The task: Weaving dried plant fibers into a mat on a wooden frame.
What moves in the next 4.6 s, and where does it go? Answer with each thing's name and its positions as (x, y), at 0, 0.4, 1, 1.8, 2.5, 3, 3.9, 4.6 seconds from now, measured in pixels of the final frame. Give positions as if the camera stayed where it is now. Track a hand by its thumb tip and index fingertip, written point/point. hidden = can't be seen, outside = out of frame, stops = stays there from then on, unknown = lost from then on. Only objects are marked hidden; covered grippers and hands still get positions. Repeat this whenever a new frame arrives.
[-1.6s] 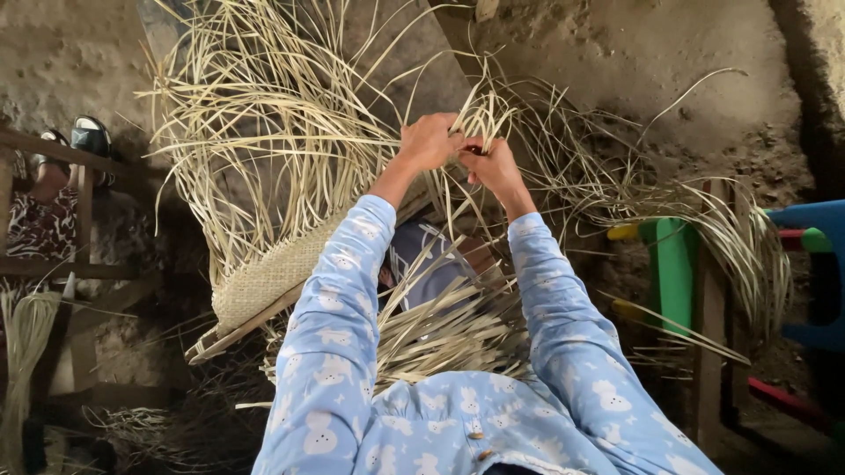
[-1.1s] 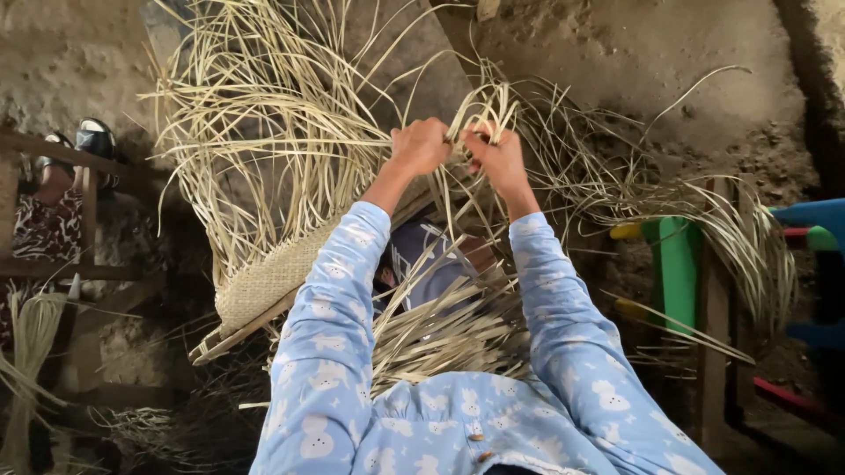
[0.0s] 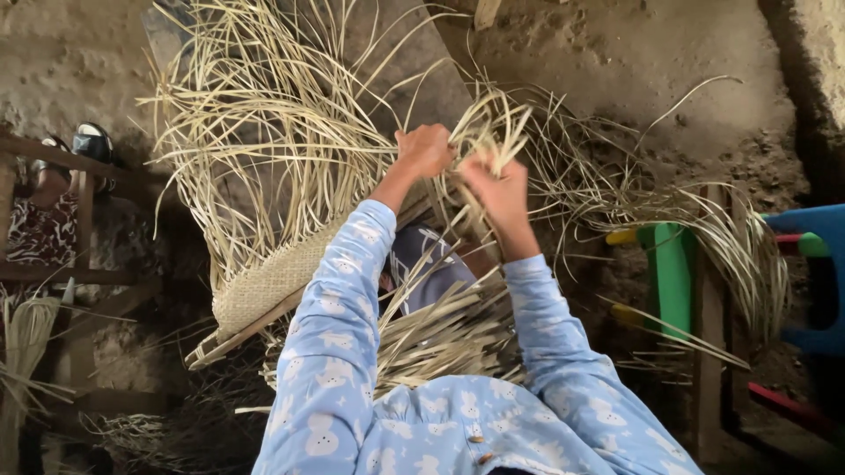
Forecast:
left hand: (450, 150)/(439, 160) (451, 151)/(443, 158) (452, 152)/(443, 159) (451, 154)/(445, 156) (452, 152)/(449, 158) (456, 152)/(446, 152) (449, 148)/(446, 158) (465, 149)/(453, 148)
right hand: (458, 168)/(460, 167) (463, 161)/(457, 173) (456, 167)/(452, 169) (465, 144)/(467, 145) (461, 155)/(461, 151) (467, 149)/(467, 148) (469, 161)/(466, 156) (464, 160)/(462, 176)

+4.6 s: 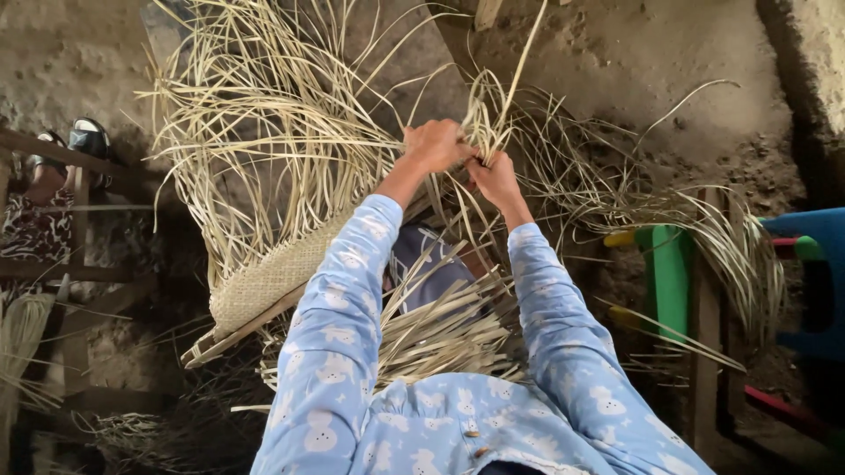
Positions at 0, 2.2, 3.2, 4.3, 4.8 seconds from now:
partly woven mat on wooden frame: (323, 251) (367, 240) (362, 251) (353, 240) (355, 255)
right hand: (466, 160)/(464, 176) (601, 229)/(579, 253) (528, 182)/(538, 164) (485, 228)/(486, 218) (499, 184)/(498, 180)

